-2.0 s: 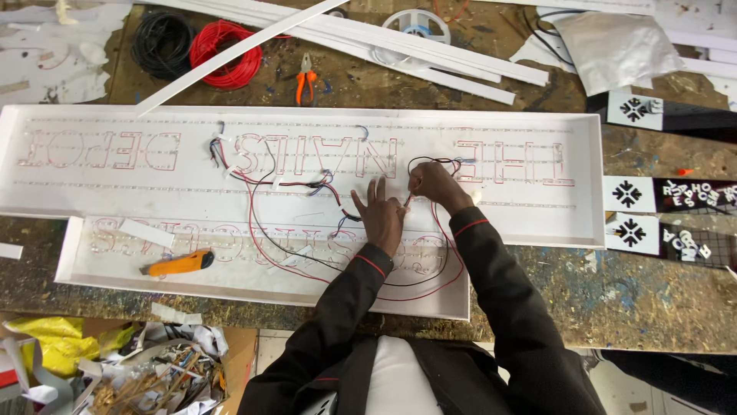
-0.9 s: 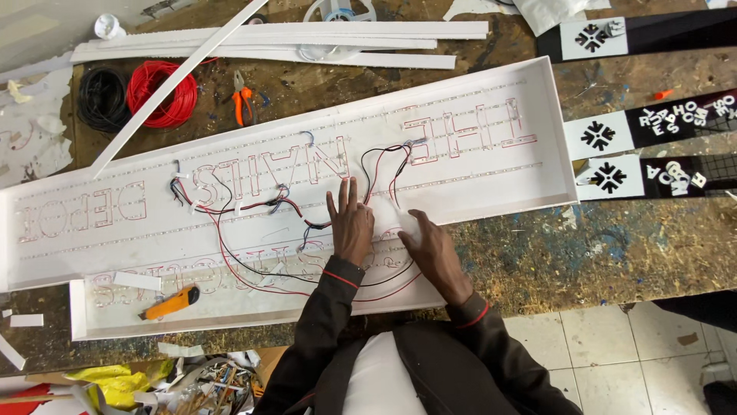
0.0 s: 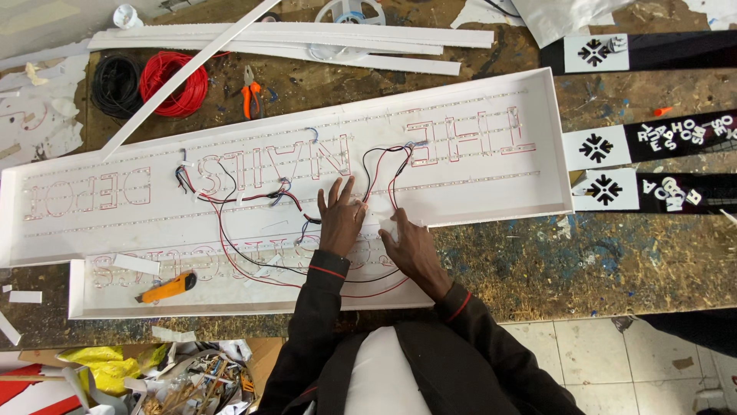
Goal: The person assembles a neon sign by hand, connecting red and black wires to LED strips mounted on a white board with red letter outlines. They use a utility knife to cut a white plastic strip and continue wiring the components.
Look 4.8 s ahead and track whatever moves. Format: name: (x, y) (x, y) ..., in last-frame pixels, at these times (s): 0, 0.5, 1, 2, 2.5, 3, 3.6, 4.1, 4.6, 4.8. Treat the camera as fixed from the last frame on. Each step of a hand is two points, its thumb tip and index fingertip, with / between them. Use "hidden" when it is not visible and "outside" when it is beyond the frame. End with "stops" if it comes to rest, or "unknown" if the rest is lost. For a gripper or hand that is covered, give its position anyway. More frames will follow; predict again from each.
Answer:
small white glue bottle: (390, 228) (410, 225) (420, 181) (427, 169) stops
small white plastic strip: hidden hidden hidden hidden hidden hidden hidden (293, 248) (290, 244) (322, 242)
left hand: (366, 204)/(364, 203) (367, 204)/(362, 202) (365, 205)/(361, 204) (368, 208)/(359, 203) (364, 205)/(361, 202) (364, 205)/(362, 202) (369, 202)/(368, 202) (289, 254)/(293, 242) (293, 247)/(287, 246) (327, 243)/(321, 240)
right hand: (378, 233)/(391, 222) (395, 227)/(409, 219) (410, 188)/(427, 173) (371, 219)/(363, 212) (367, 221)/(363, 211) (370, 221)/(365, 218) (379, 206)/(384, 195) (370, 236)/(375, 226) (322, 259)/(325, 244) (315, 249)/(317, 241)

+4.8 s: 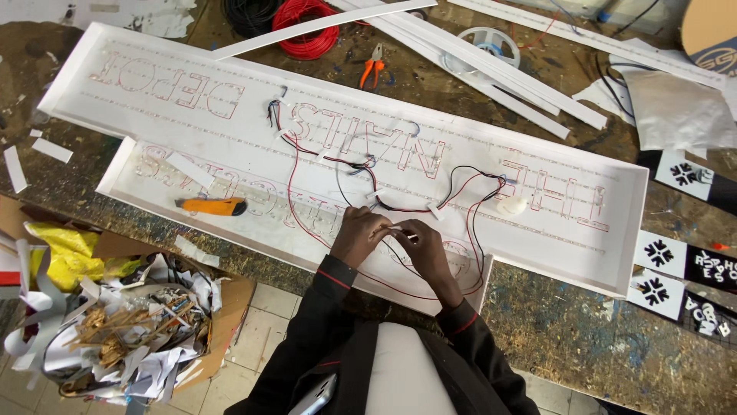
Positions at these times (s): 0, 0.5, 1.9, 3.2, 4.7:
long red and black wire pair: (415, 289) (415, 289) (433, 289) (430, 291) (422, 302)
small white plastic strip: (393, 228) (416, 230) hidden hidden hidden
left hand: (393, 230)/(389, 226) (416, 234)/(413, 231) (458, 188)/(460, 171) (465, 179)/(464, 170) (461, 187)/(460, 184)
right hand: (391, 231)/(392, 225) (427, 236)/(429, 236) (474, 201)/(504, 190) (471, 199)/(492, 195) (474, 209)/(489, 200)

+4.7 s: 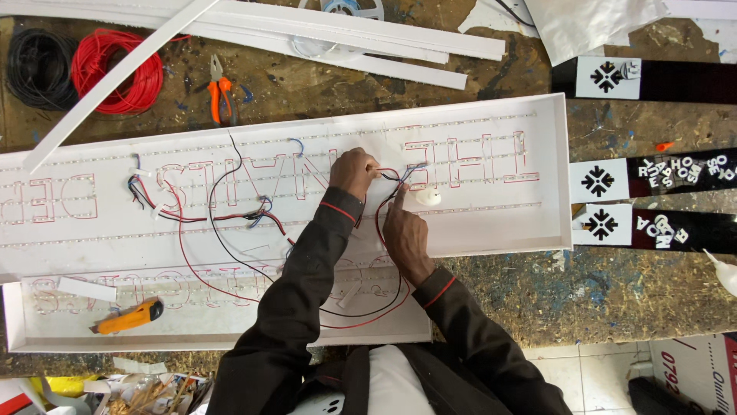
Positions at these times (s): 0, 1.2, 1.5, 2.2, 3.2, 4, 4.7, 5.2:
long red and black wire pair: (380, 312) (380, 306) (389, 295) (314, 310) (371, 308) (389, 290) (393, 289) (386, 292)
left hand: (378, 174)/(375, 171) (394, 179)/(382, 168) (394, 205)/(391, 193) (393, 212)/(386, 193) (354, 292)/(343, 286) (387, 218)/(388, 206) (382, 213)/(388, 200) (370, 206)/(371, 193)
right hand: (391, 208)/(405, 188) (393, 218)/(409, 188) (397, 218)/(404, 187) (392, 218)/(393, 201) (394, 216)/(391, 186) (404, 217)/(392, 189) (411, 208)/(442, 179) (415, 203)/(429, 200)

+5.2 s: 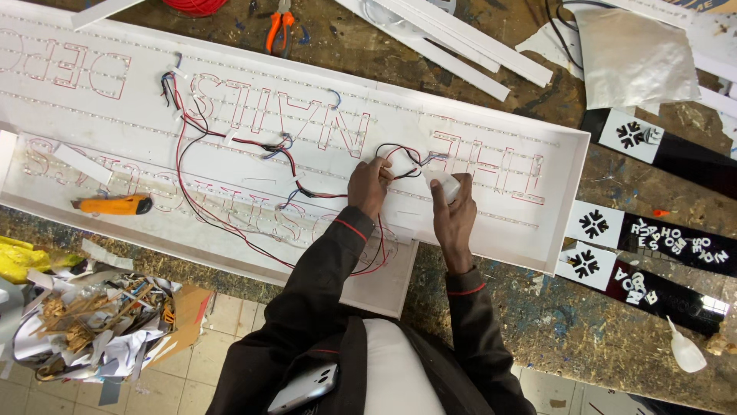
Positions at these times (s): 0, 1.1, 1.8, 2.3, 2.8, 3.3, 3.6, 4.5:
small white glue bottle: (446, 187) (440, 196) (472, 196) (479, 196) stops
small white plastic strip: hidden hidden hidden hidden (426, 210) (399, 176) (404, 172) (406, 179)
left hand: (384, 181)/(390, 169) (389, 180)/(392, 179) (387, 180)/(386, 180) (389, 183)/(386, 184) (390, 179)/(389, 181) (389, 181)/(393, 175) (389, 179)/(394, 163) (388, 179)/(399, 174)
right hand: (435, 180)/(446, 184) (429, 194)/(439, 196) (467, 194)/(472, 191) (482, 214)/(500, 205) (408, 207)/(411, 208) (404, 173)/(407, 174) (404, 171)/(409, 174) (413, 187)/(411, 185)

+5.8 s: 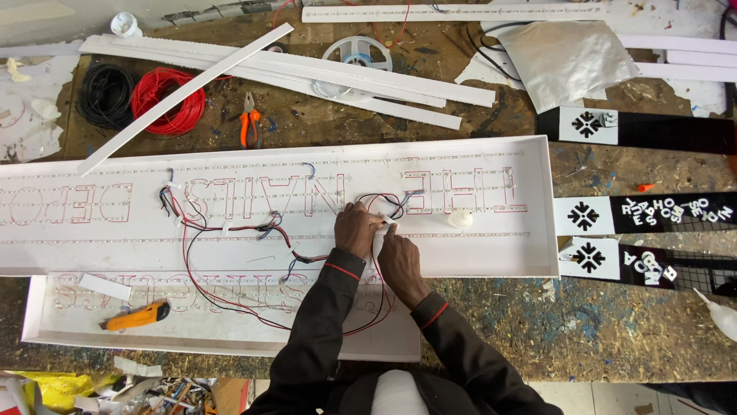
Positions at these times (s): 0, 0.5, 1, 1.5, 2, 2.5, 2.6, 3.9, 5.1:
long red and black wire pair: (368, 322) (370, 322) (372, 319) (375, 314) (373, 313) (379, 314) (382, 310) (374, 315) (374, 320)
left hand: (381, 223)/(380, 220) (386, 222)/(380, 222) (388, 224)/(376, 223) (390, 225)/(379, 224) (390, 226)/(382, 233) (390, 220)/(380, 222) (391, 218)/(383, 221) (398, 195)/(398, 194) (370, 322)/(363, 326)
right hand: (389, 245)/(395, 229) (389, 249)/(395, 225) (392, 254)/(390, 227) (390, 252)/(389, 229) (392, 253)/(389, 231) (394, 249)/(394, 232) (387, 256)/(386, 245) (409, 222)/(406, 202) (382, 282)/(383, 263)

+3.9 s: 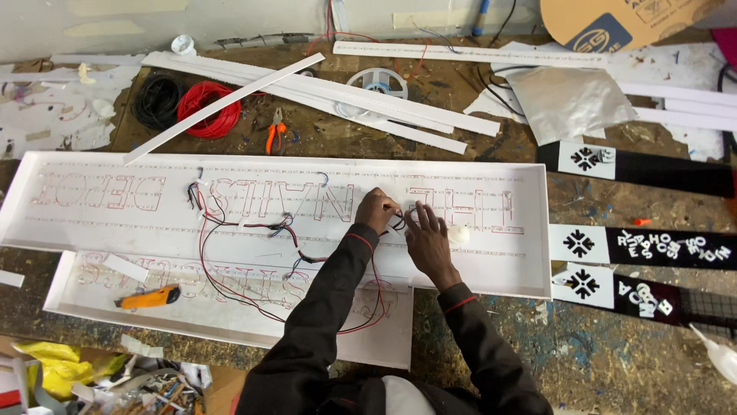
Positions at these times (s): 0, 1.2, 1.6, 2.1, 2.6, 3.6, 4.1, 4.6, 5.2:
long red and black wire pair: (366, 322) (364, 323) (327, 329) (335, 335) (359, 327) (332, 336) (385, 334) (387, 330) (325, 338)
left hand: (401, 209)/(400, 208) (360, 324)/(354, 328) (300, 329)/(304, 325) (312, 339)/(307, 340) (346, 333)/(348, 333) (394, 332)/(391, 336) (377, 342)/(377, 342) (385, 329)/(378, 336) (385, 335)/(394, 319)
right hand: (407, 232)/(406, 214) (375, 287)/(378, 270) (366, 294)/(375, 288) (368, 298)/(371, 292) (376, 294)/(381, 289) (396, 288)/(399, 290) (395, 285)/(400, 285) (406, 306)/(406, 303) (387, 285)/(390, 281)

